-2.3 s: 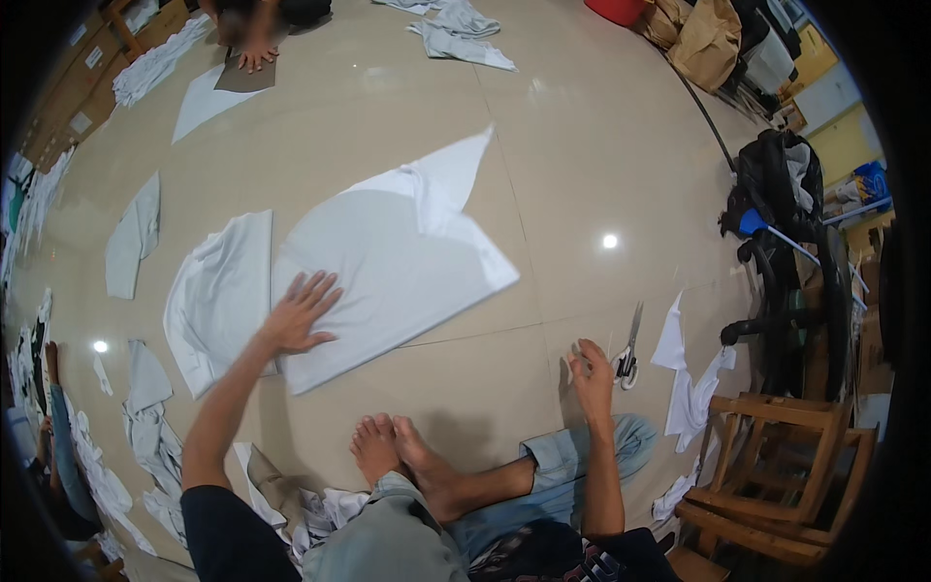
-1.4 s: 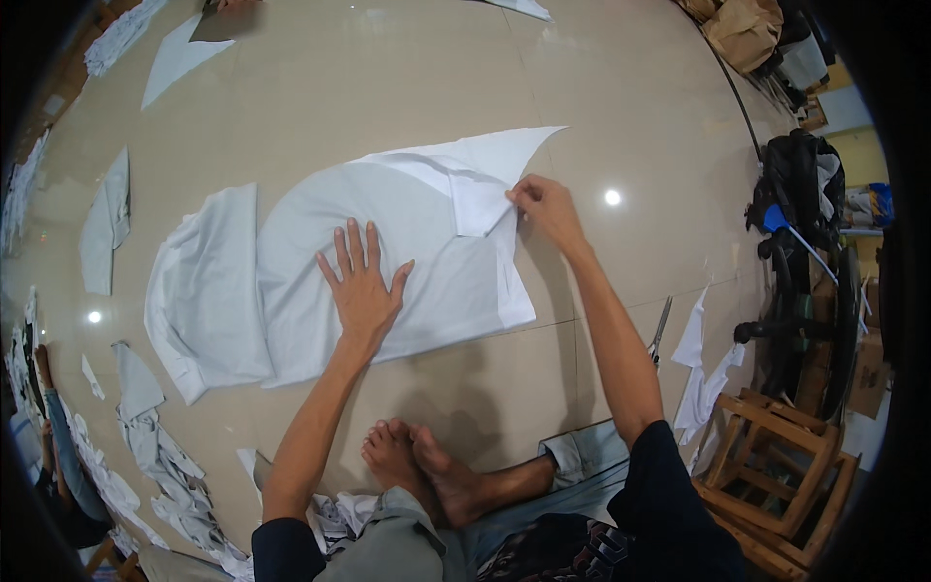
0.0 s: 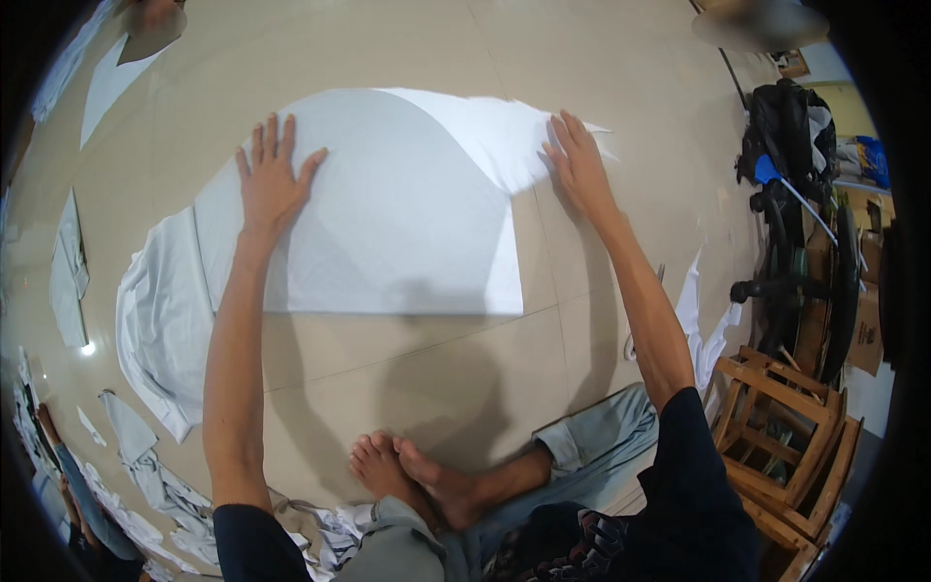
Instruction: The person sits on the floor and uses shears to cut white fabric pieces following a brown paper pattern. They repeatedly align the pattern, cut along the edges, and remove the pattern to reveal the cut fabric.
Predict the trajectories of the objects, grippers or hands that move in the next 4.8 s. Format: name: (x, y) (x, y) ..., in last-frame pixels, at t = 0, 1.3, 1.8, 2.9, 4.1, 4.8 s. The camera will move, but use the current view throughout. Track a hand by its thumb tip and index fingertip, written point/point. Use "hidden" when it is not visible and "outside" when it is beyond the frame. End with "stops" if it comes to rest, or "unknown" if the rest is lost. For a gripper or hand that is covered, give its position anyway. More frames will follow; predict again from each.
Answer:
white fabric piece: (390, 211) (380, 277) (373, 279) (372, 270) (384, 292) (371, 270)
right hand: (550, 149)/(555, 121) (497, 177)/(492, 158) (540, 137)/(541, 118) (515, 125)/(527, 127) (550, 186)/(550, 166) (510, 132)/(511, 116)

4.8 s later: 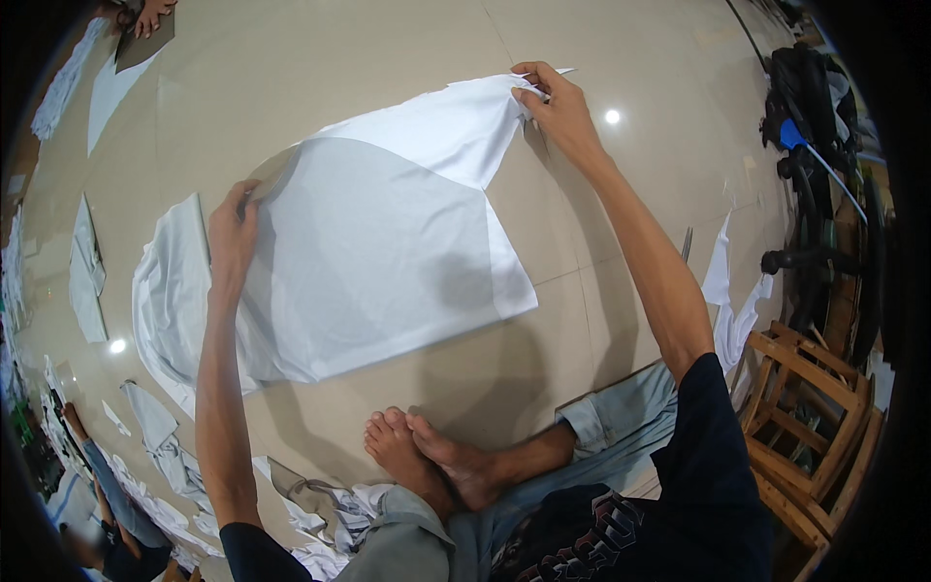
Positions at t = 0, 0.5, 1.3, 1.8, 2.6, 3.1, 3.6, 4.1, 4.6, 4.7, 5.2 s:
white fabric piece: (381, 240) (380, 241) (372, 242) (365, 247) (367, 246) (354, 249) (341, 246) (348, 250) stops
white-handled shears: (685, 250) (685, 250) (685, 250) (685, 250) (685, 250) (685, 250) (684, 345) (540, 503) (523, 444) (521, 438) (521, 431)
left hand: (250, 200)/(252, 184) (248, 192)/(248, 185) (236, 200)/(227, 190) (369, 204)/(340, 161) unknown
right hand: (518, 90)/(518, 74) (514, 91)/(515, 75) (508, 87)/(521, 67) (470, 137)/(467, 111) (491, 298)/(484, 257) (661, 284)/(668, 267) (661, 299)/(687, 274) (564, 393)/(545, 359) (524, 367)/(521, 327) stops

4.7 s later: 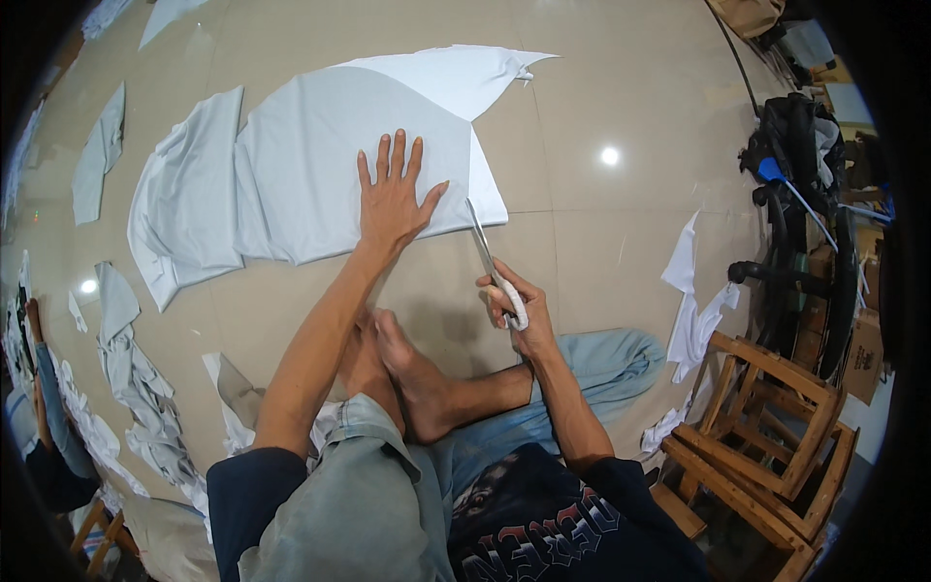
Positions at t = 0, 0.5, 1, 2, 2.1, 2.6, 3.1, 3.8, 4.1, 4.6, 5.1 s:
white-handled shears: (493, 272) (493, 275) (490, 277) (466, 266) (465, 264) (465, 253) (462, 241) (461, 223) (463, 204) (463, 191) (458, 184)
right hand: (490, 291)/(493, 260) (486, 294)/(491, 262) (485, 293)/(489, 265) (457, 277)/(472, 251) (456, 276)/(472, 251) (457, 263)/(472, 241) (455, 254)/(470, 232) (455, 235)/(471, 215) (457, 217)/(473, 199) (458, 199)/(474, 184) (455, 195)/(472, 178)

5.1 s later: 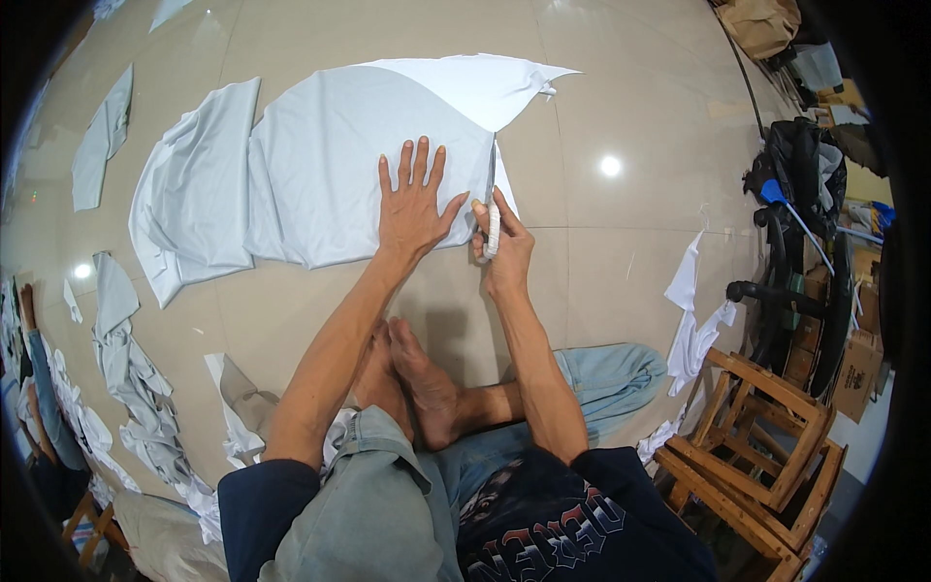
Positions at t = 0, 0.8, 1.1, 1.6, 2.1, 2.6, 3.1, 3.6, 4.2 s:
white-handled shears: (490, 201) (586, 279) (556, 207) (535, 164) (534, 166) (529, 164) (519, 160) (505, 153) (496, 140)
small white fabric offcut: (505, 182) (659, 260) (682, 260) hidden hidden hidden hidden hidden hidden
right hand: (475, 207)/(491, 190) (574, 279)/(589, 267) (561, 220)/(551, 200) (549, 182)/(529, 163) (547, 184)/(528, 165) (538, 183)/(524, 163) (527, 182)/(515, 159) (515, 176)/(504, 154) (503, 160)/(494, 140)

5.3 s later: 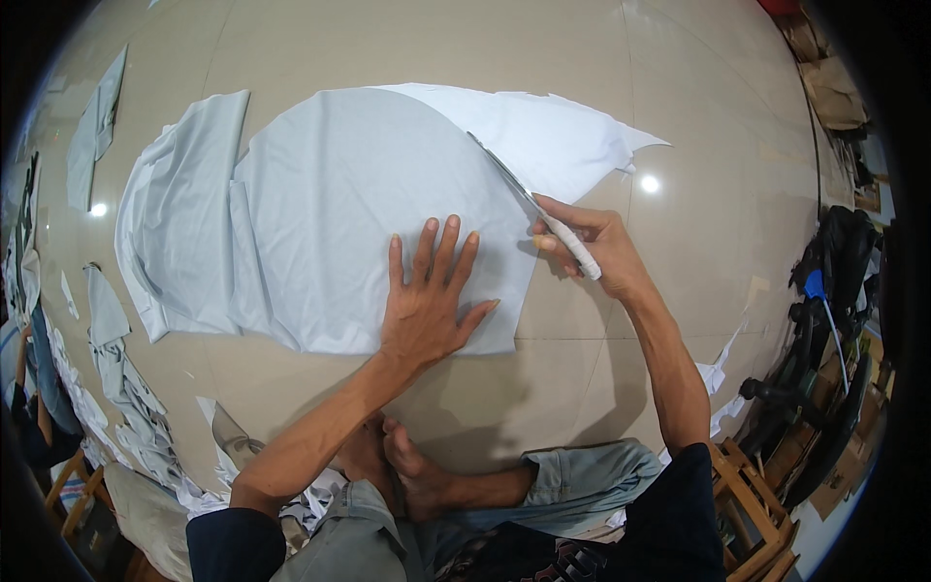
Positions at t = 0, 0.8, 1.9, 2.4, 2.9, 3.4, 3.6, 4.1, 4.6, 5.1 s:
white fabric piece: (386, 223) (386, 223) (386, 223) (386, 223) (386, 223) (386, 223) (386, 223) (386, 223) (381, 220) (472, 236)
white-handled shears: (537, 208) (529, 183) (502, 144) (488, 127) (474, 114) (457, 105) (456, 101) (442, 93) (598, 268) (608, 439)
large pointed white fabric offcut: (550, 138) (550, 138) (550, 138) (550, 138) (550, 138) (550, 138) (550, 138) (550, 138) (579, 163) (698, 421)
right hand: (539, 242)/(534, 202) (536, 218)/(529, 182) (516, 183)/(509, 150) (508, 171)/(500, 137) (495, 153)/(490, 123) (479, 143)/(474, 114) (479, 141)/(474, 108) (465, 132)/(456, 102) (615, 279)/(601, 250) (596, 429)/(617, 409)

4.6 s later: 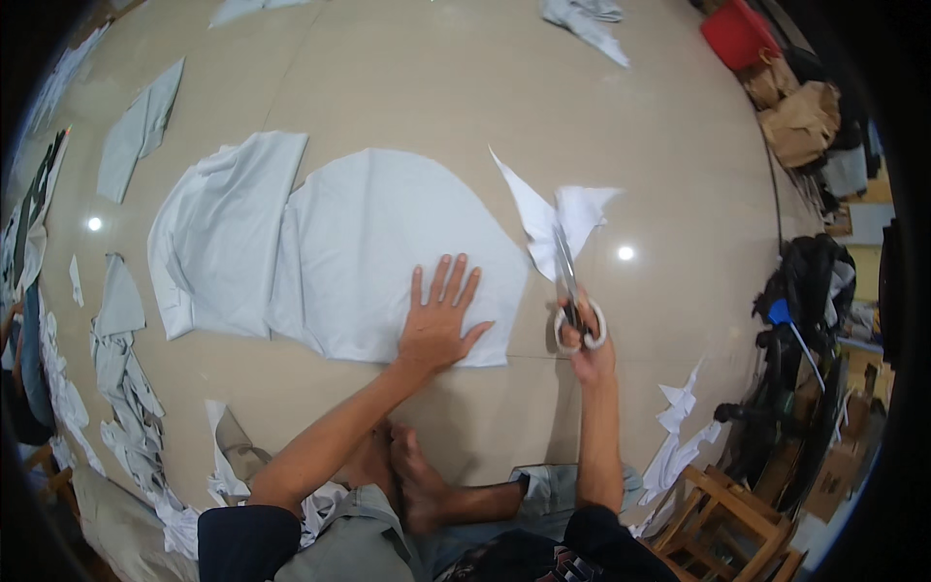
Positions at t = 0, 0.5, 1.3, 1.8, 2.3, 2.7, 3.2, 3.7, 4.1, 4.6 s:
white fabric piece: (400, 259) (473, 283) (495, 272) (491, 262) (492, 257) (514, 247) (504, 245) (487, 270) (482, 274) (482, 280)
white-handled shears: (572, 295) (591, 452) (640, 425) stops
large pointed white fabric offcut: (557, 221) (674, 439) stops
left hand: (490, 323)/(477, 270) (532, 376)/(542, 325) (471, 284)/(482, 264) (520, 349)/(520, 322) (538, 351)/(537, 320) (558, 356)/(555, 320) (554, 344)/(550, 312) (520, 361)/(523, 332) (503, 345)/(501, 312) (502, 349)/(504, 322)
right hand: (586, 307)/(574, 289) (579, 448)/(597, 430) (584, 359)/(591, 355) (573, 299)/(579, 306) (579, 299)/(584, 307) (597, 295)/(596, 309) (597, 288)/(597, 303) (578, 307)/(581, 310) (556, 305)/(564, 304) (578, 316)/(578, 322)

